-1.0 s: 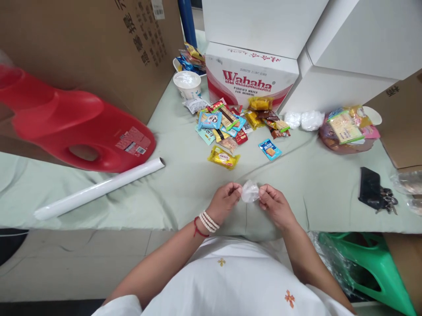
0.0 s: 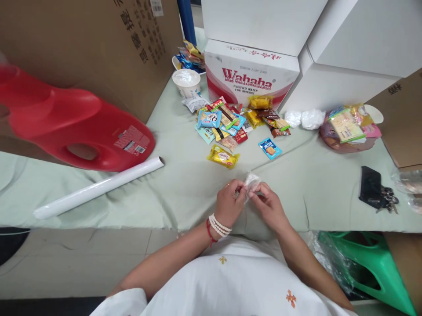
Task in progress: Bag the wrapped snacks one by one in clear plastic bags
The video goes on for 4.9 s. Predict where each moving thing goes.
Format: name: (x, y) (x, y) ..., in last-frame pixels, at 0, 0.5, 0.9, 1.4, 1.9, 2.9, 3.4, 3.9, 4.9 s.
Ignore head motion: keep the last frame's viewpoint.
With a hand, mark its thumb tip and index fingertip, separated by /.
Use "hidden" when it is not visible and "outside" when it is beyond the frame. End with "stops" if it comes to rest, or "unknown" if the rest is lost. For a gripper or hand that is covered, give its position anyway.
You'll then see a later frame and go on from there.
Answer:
clear plastic bag: (251, 183) (254, 194) (249, 194) (246, 195) (243, 190) (238, 188) (236, 190) (236, 184) (243, 192)
left hand: (244, 186)/(244, 189) (202, 162)/(203, 158) (245, 187)/(240, 192) (249, 193)/(242, 199) (234, 182)/(230, 189) (227, 180)/(221, 185) (224, 182)/(219, 186) (246, 200)/(241, 198) (235, 204)/(226, 194)
right hand: (251, 193)/(252, 194) (260, 193)/(264, 199) (257, 197)/(260, 204) (249, 187)/(248, 193) (260, 183)/(262, 189) (259, 209)/(260, 189) (259, 201)/(261, 191) (255, 205)/(266, 182) (257, 196)/(254, 199)

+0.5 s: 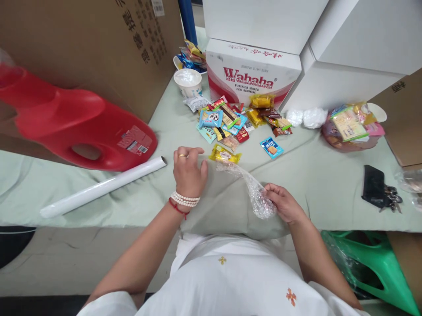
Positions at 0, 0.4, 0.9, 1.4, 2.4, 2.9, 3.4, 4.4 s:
clear plastic bag: (256, 193) (250, 193) (248, 194) (245, 189) (240, 187) (238, 189) (238, 184) (245, 191)
left hand: (204, 161)/(205, 157) (246, 186)/(242, 192) (251, 192)/(244, 198) (236, 182)/(232, 189) (229, 180)/(223, 185) (226, 182)/(221, 186) (248, 199)/(244, 198) (237, 203)/(228, 194)
right hand: (262, 192)/(266, 198) (259, 196)/(262, 203) (251, 187)/(250, 193) (262, 182)/(264, 189) (261, 208)/(262, 188) (261, 201)/(263, 190) (257, 205)/(268, 182) (259, 196)/(256, 199)

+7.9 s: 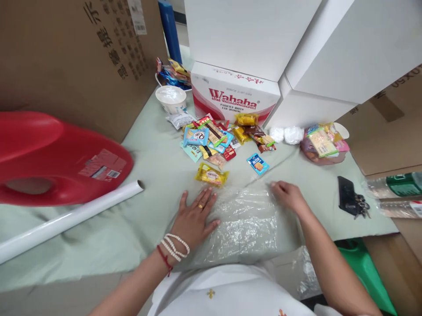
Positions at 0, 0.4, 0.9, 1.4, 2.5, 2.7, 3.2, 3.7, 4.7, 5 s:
clear plastic bag: (241, 224) (237, 224) (237, 224) (237, 224) (237, 224) (237, 224) (234, 205) (240, 207) (235, 214) (240, 207)
green-edged cracker packet: (266, 140) (264, 138) (253, 136) (220, 123) (234, 213) (236, 212) (236, 212) (240, 209) (232, 213) (236, 206)
left hand: (218, 218)/(218, 195) (218, 221)/(217, 197) (215, 225)/(215, 201) (215, 224)/(214, 202) (200, 236)/(210, 211) (185, 267)/(208, 244) (197, 201)/(195, 201) (232, 221)/(237, 210) (218, 221)/(212, 224) (234, 213)/(236, 210)
right hand: (273, 182)/(275, 192) (261, 140)/(266, 139) (256, 146)/(260, 144) (221, 134)/(230, 130) (248, 230)/(239, 209) (263, 259)/(254, 244) (265, 200)/(262, 199) (238, 185)/(236, 181) (249, 221)/(232, 221) (254, 219)/(243, 211)

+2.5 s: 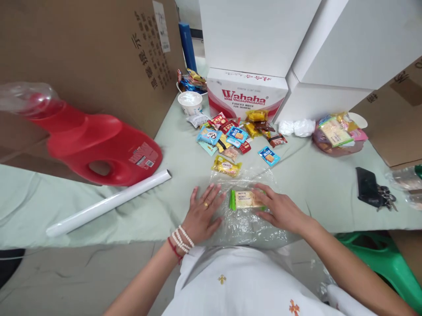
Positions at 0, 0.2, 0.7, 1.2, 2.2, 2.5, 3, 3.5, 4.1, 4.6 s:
clear plastic bag: (249, 211) (249, 211) (247, 192) (253, 193) (248, 198) (252, 192) (250, 193) (256, 193) (348, 142) (347, 141)
green-edged cracker packet: (247, 199) (248, 198) (248, 198) (253, 196) (246, 198) (248, 193) (250, 194) (254, 194) (348, 142) (347, 141)
left hand: (217, 216)/(226, 196) (205, 241)/(224, 224) (214, 186)/(212, 188) (245, 204)/(249, 196) (232, 202)/(228, 205) (247, 198)/(249, 197) (247, 195)/(242, 190) (255, 189)/(244, 193) (221, 207)/(216, 205) (220, 211)/(220, 208)
right hand: (261, 212)/(251, 194) (275, 240)/(266, 226) (276, 188)/(274, 188) (250, 174)/(248, 172) (261, 206)/(245, 205) (265, 203)/(255, 195) (258, 191)/(256, 195) (253, 208)/(248, 191) (364, 139)/(364, 139) unknown

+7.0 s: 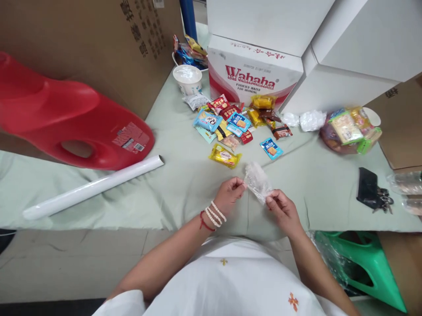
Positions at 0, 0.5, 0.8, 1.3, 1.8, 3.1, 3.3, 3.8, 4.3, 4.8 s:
clear plastic bag: (257, 183) (259, 186) (244, 189) (247, 193) (234, 179) (219, 174) (233, 179) (235, 183) (238, 177) (245, 184)
small folded plastic bag: hidden (266, 174) (255, 178) (256, 181) (259, 163) stops
left hand: (250, 185)/(244, 190) (242, 193)/(238, 196) (231, 180)/(226, 175) (233, 182)/(234, 190) (211, 175)/(216, 175) (193, 163)/(176, 143) (224, 190)/(224, 184) (241, 190)/(236, 193) (232, 190)/(230, 192) (246, 198)/(244, 193)
right hand: (266, 200)/(266, 202) (269, 180)/(267, 182) (264, 184)/(263, 185) (266, 186)/(269, 184) (296, 166)/(297, 165) (251, 187)/(251, 189) (248, 189)/(247, 191) (255, 188)/(253, 192) (251, 186)/(249, 189) (251, 187)/(247, 188)

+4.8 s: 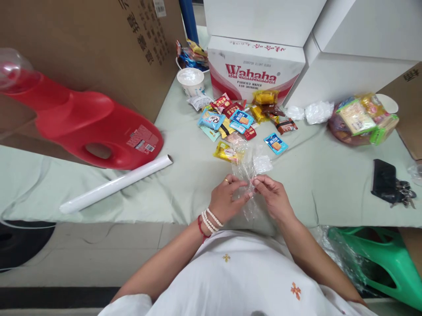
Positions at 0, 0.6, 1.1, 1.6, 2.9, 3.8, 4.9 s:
clear plastic bag: (249, 178) (249, 170) (261, 175) (269, 179) (257, 175) (250, 195) (251, 190)
left hand: (250, 192)/(248, 187) (244, 198)/(243, 197) (226, 175)/(222, 186) (252, 188)/(247, 189) (221, 162)/(217, 167) (226, 182)/(229, 174) (216, 181)/(220, 170)
right hand: (254, 181)/(251, 182) (257, 183)/(256, 188) (279, 174)/(277, 180) (291, 173)/(288, 179) (296, 183)/(297, 190) (280, 192)/(290, 199) (255, 128)/(255, 124)

